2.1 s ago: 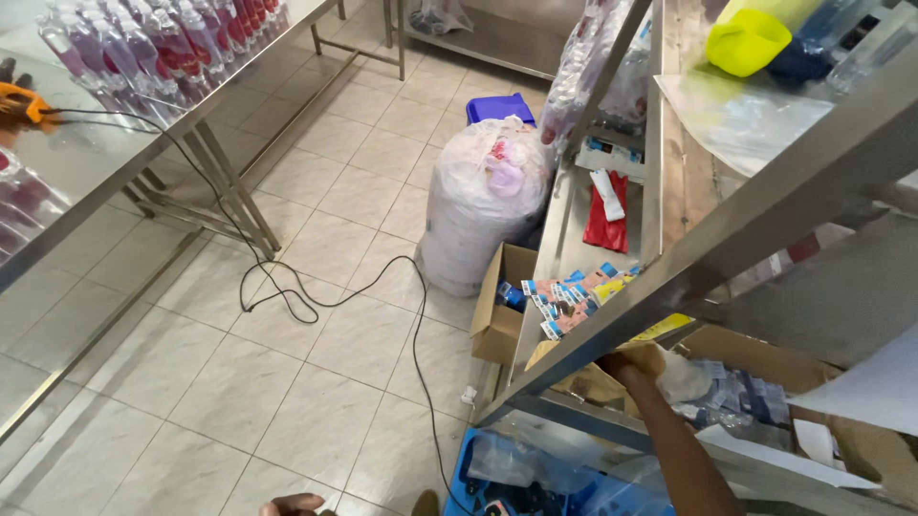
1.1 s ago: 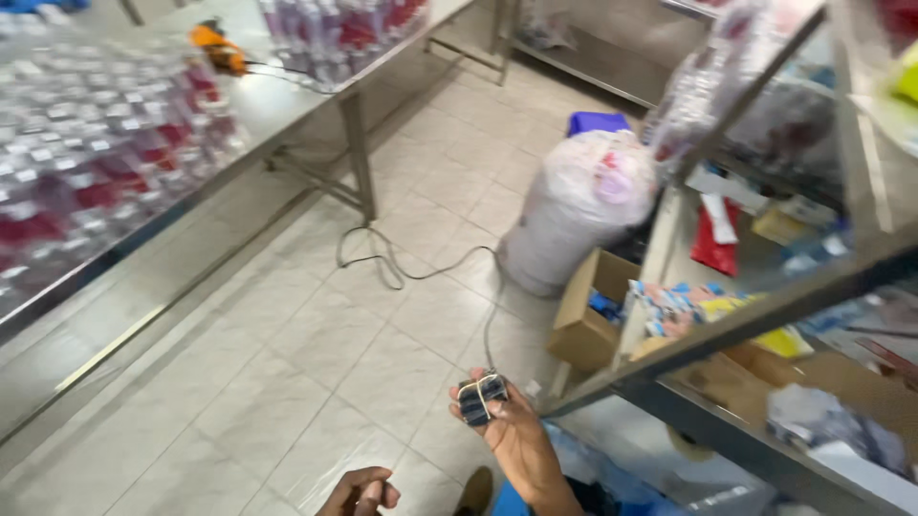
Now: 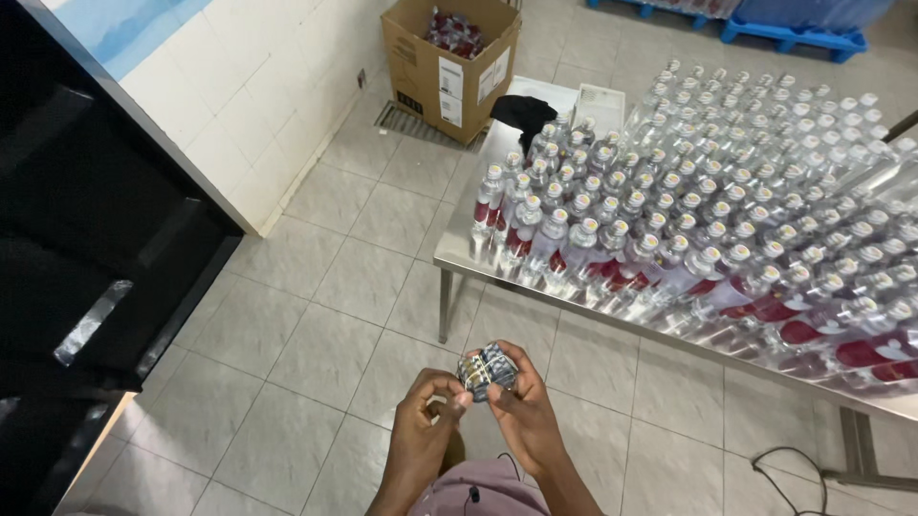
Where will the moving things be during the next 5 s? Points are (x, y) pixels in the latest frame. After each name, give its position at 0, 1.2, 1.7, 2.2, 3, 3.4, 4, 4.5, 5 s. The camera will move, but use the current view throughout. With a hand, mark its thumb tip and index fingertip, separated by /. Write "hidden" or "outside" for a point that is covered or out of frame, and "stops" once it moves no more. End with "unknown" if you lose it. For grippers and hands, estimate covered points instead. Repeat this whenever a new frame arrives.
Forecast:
bundle of dark shiny plastic cap seals: (486, 371) (374, 152) (404, 84) (433, 44) (526, 113) (567, 157) (572, 156) (579, 139) (569, 166)
yellow rubber band: (483, 371) (356, 102) (391, 25) outside (532, 44) (588, 98) (609, 109) (639, 81) outside
left hand: (468, 395)/(466, 398) (352, 106)/(359, 101) (389, 33)/(394, 29) outside (538, 29)/(536, 34) (591, 87)/(589, 86) (619, 110)/(619, 115) (647, 95)/(628, 76) outside/(682, 31)
right hand: (490, 390)/(495, 349) (359, 108)/(363, 105) (401, 24)/(407, 23) outside (524, 50)/(534, 70) (576, 101)/(586, 113) (593, 101)/(594, 122) (604, 87)/(604, 112) (600, 120)/(591, 132)

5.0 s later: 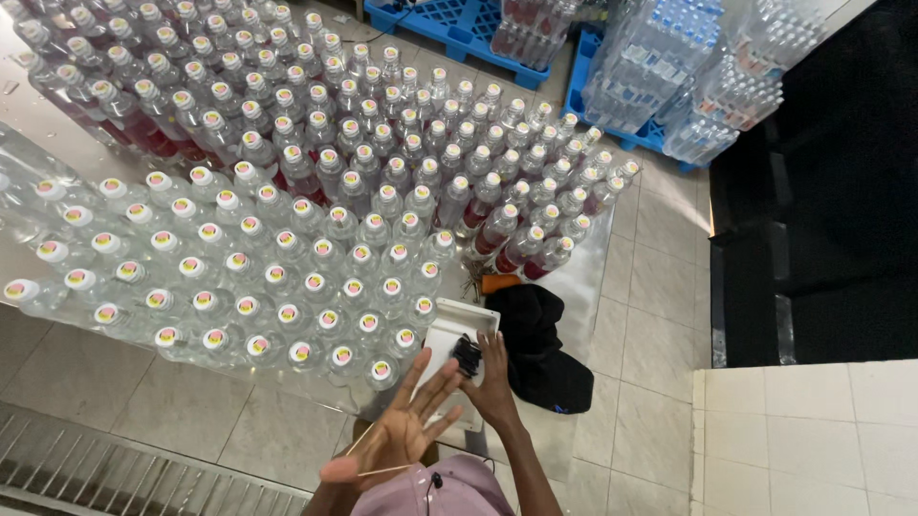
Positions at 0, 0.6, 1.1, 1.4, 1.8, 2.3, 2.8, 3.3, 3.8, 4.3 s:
bundle of dark shiny plastic cap seals: (466, 355) (462, 370) stops
yellow rubber band: (367, 451) (413, 464) (416, 458) (413, 467) hidden hidden hidden hidden hidden hidden
clear plastic cap seal: hidden hidden hidden hidden hidden hidden (439, 372) (194, 400) (167, 333) (175, 258)
left hand: (330, 479)/(427, 356) (439, 466)/(399, 329) (458, 442)/(391, 340) (424, 395)/(366, 330) (338, 472)/(345, 443) (246, 506)/(282, 485) (254, 449)/(297, 441) (189, 405)/(192, 380) (157, 334)/(157, 322) (154, 279)/(158, 247)
right hand: (455, 377)/(480, 334) (462, 389)/(466, 374) (490, 385)/(476, 376) (433, 482)/(438, 465) (459, 398)/(455, 390) (471, 352)/(465, 345) (442, 388)/(440, 379) (193, 422)/(196, 394) (169, 332)/(179, 311) (194, 262)/(194, 246)

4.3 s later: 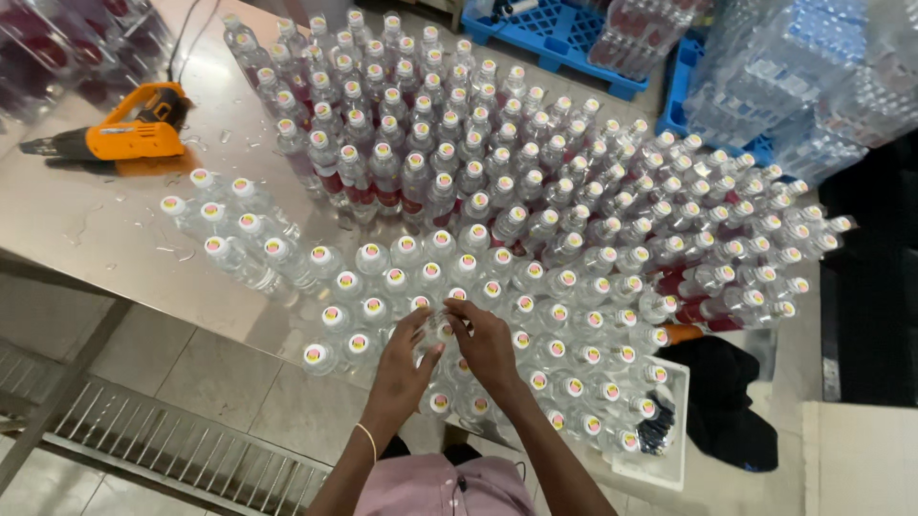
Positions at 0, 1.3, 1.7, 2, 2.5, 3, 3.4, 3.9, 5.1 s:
clear plastic cap seal: hidden hidden hidden (686, 399) (544, 350) (441, 334) (455, 293) (452, 284) hidden
left hand: (440, 346)/(431, 312) (438, 345)/(454, 326) (438, 350)/(448, 320) (458, 343)/(444, 309) (440, 347)/(456, 318) (438, 321)/(431, 292) (450, 299)/(446, 278) (449, 301)/(452, 271) (439, 311)/(460, 281)
right hand: (451, 323)/(447, 306) (705, 418)/(710, 407) (661, 409)/(660, 396) (702, 412)/(705, 404) (544, 361)/(547, 358) (450, 351)/(440, 345) (454, 305)/(464, 284) (463, 289)/(455, 271) (663, 415)/(666, 397)

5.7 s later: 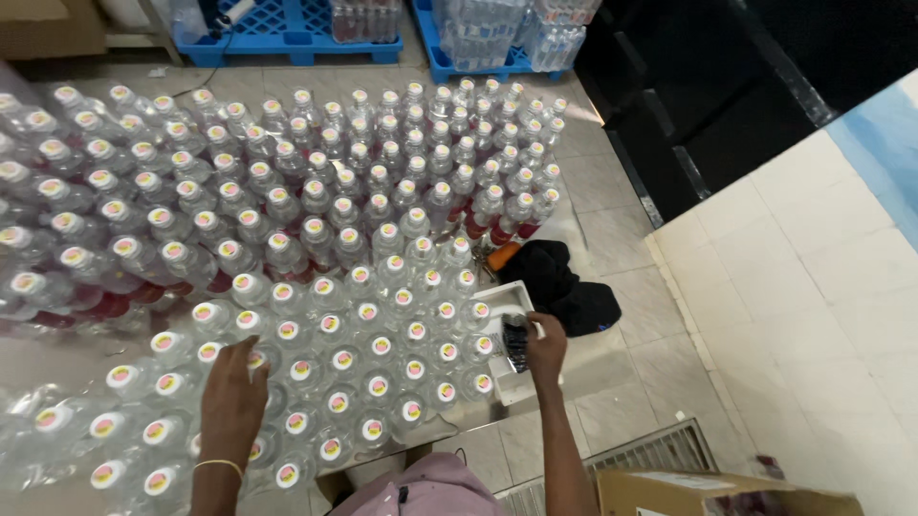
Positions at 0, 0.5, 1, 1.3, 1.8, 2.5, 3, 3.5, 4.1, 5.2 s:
clear plastic cap seal: (522, 322) (430, 339) (234, 387) (227, 343) (234, 304) (241, 302) (246, 311) hidden hidden hidden
left hand: (264, 366)/(256, 335) (240, 384)/(246, 357) (219, 387)/(194, 360) (222, 353)/(196, 328) (238, 323)/(218, 292) (234, 309)/(238, 290) (246, 320)/(247, 294) (259, 332)/(254, 303) (255, 326)/(245, 290) (186, 402)/(187, 384)
right hand: (532, 322)/(529, 315) (427, 347)/(432, 341) (229, 406)/(230, 375) (220, 358)/(229, 323) (241, 300)/(229, 284) (251, 300)/(236, 291) (253, 314)/(244, 306) (262, 345)/(259, 334) (537, 341)/(530, 324) (538, 300)/(543, 292)

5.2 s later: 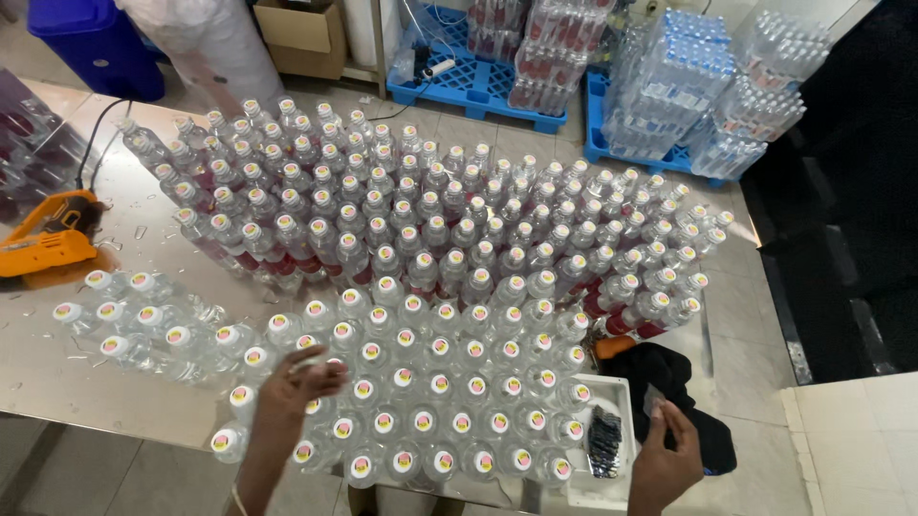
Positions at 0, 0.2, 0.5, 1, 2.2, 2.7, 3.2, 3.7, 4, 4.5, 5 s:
clear plastic cap seal: (654, 401) (517, 385) (380, 362) (372, 288) (386, 271) (389, 283) hidden hidden hidden hidden hidden
left hand: (327, 370)/(331, 355) (414, 374)/(429, 355) (377, 356)/(383, 332) (367, 291)/(369, 275) (381, 277)/(388, 266) (390, 301)/(396, 273) (390, 300)/(396, 283) (390, 297)/(398, 272) (395, 296)/(396, 270) (392, 284)/(388, 257) (417, 417)/(423, 396)
right hand: (654, 412)/(663, 406) (520, 393)/(519, 384) (385, 385)/(384, 373) (370, 291)/(386, 272) (390, 273)/(383, 257) (392, 290)/(385, 273) (568, 375)/(568, 363) (630, 450)/(631, 431) (613, 431)/(604, 414) (610, 428)/(609, 421) (591, 423)/(604, 421)

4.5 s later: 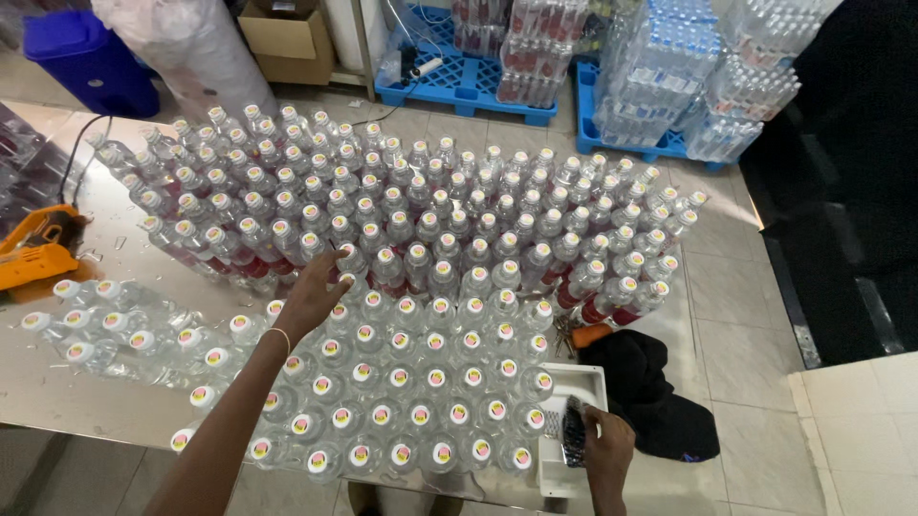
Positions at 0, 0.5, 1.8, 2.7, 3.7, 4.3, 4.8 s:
clear plastic cap seal: (578, 407) (543, 408) (305, 276) hidden hidden hidden hidden
left hand: (351, 282)/(347, 256) (367, 414)/(376, 392) (294, 290)/(302, 262) (321, 305)/(333, 286) (318, 309)/(321, 278) (292, 293)/(287, 261) (252, 388)/(249, 356)
right hand: (586, 418)/(585, 410) (545, 412)/(558, 409) (310, 278)/(311, 265) (432, 352)/(434, 340) (581, 412)/(574, 399) (593, 405)/(595, 395) (592, 412)/(594, 407)

